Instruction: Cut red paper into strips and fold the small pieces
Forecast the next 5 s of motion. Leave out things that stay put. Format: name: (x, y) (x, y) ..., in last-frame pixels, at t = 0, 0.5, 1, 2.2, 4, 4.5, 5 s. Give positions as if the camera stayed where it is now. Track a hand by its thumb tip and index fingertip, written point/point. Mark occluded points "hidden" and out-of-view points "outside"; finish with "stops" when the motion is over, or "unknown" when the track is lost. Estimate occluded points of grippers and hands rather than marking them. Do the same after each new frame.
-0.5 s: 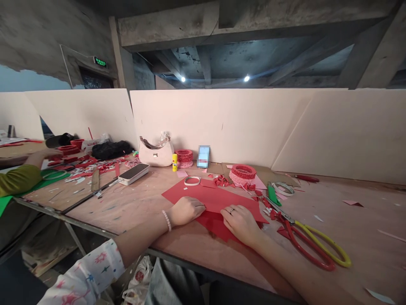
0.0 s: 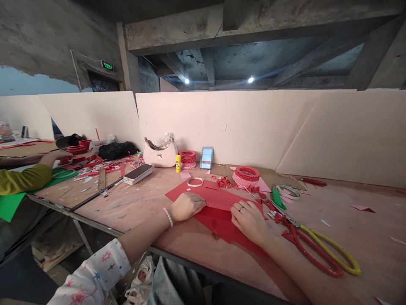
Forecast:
folded red paper strip: (222, 202) (217, 200) (217, 199) (217, 198) (217, 205) (214, 207) (211, 208)
left hand: (205, 207)/(206, 206) (196, 194)/(199, 194) (190, 186)/(193, 186) (190, 193)/(195, 190) (196, 206)/(204, 202) (194, 203)/(198, 201) (188, 202)/(196, 196)
right hand: (235, 211)/(235, 215) (246, 203)/(245, 207) (253, 199)/(253, 203) (245, 211)/(239, 213) (241, 213)/(232, 211) (284, 203)/(282, 200) (283, 205)/(279, 204)

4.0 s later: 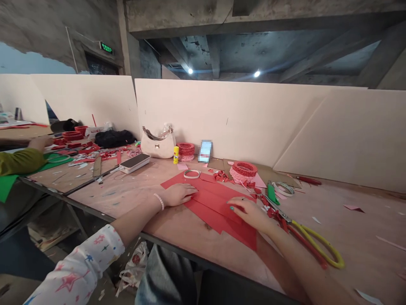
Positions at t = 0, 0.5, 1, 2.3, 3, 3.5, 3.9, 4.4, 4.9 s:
folded red paper strip: (213, 198) (210, 200) (207, 201) (206, 205) (204, 205) (212, 205) (203, 207) (183, 183) (190, 203)
green utility knife: (271, 192) (271, 192) (273, 195) hidden (240, 195) (252, 190) (256, 188) (260, 186) (251, 191)
left hand: (192, 198)/(199, 194) (190, 195)/(194, 193) (183, 193)/(193, 188) (191, 198)/(195, 188) (192, 196)/(193, 188) (191, 201)/(195, 194) (183, 203)/(180, 199) (179, 190)/(181, 186) (197, 224)/(207, 208)
right hand: (235, 207)/(227, 205) (278, 199)/(277, 196) (277, 201)/(273, 200) unknown

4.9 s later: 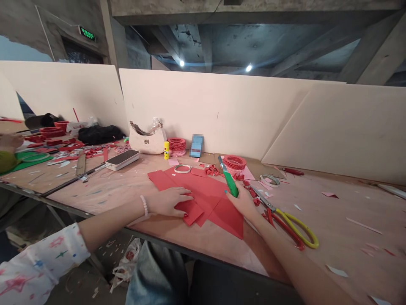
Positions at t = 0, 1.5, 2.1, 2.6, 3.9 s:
green utility knife: (230, 181) (217, 211) (219, 210) (218, 214) (215, 219)
left hand: (186, 217)/(195, 201) (186, 199)/(194, 196) (187, 202)/(198, 196) (190, 206)/(201, 199) (189, 210)/(202, 201)
right hand: (228, 191)/(226, 182) (223, 221)/(222, 216) (226, 217)/(225, 213) (225, 219)/(207, 208) (225, 224)/(209, 209)

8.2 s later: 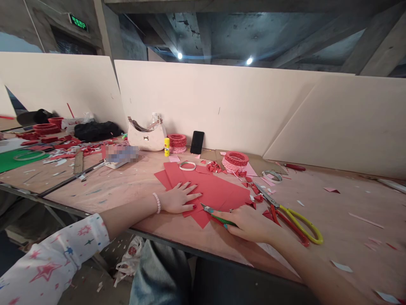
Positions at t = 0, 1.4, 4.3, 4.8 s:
green utility knife: (219, 218) (219, 220) hidden (211, 211)

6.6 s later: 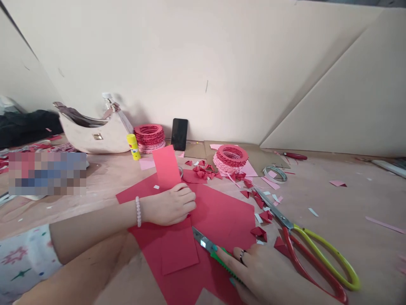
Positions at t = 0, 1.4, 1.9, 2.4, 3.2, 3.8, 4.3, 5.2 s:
folded red paper strip: (174, 209) (177, 206) (176, 209) (175, 210) (176, 223) (175, 226) (176, 225) (176, 223)
green utility knife: (216, 252) hidden (218, 268) (222, 280) (216, 265) (215, 267) (215, 267) (212, 262)
left hand: (187, 213)/(191, 211) (179, 245)/(197, 212) (180, 241)/(196, 213) (178, 247)/(195, 214) (169, 229)/(183, 224) (175, 243)/(181, 229) (179, 256)/(195, 221) (180, 265)/(196, 220)

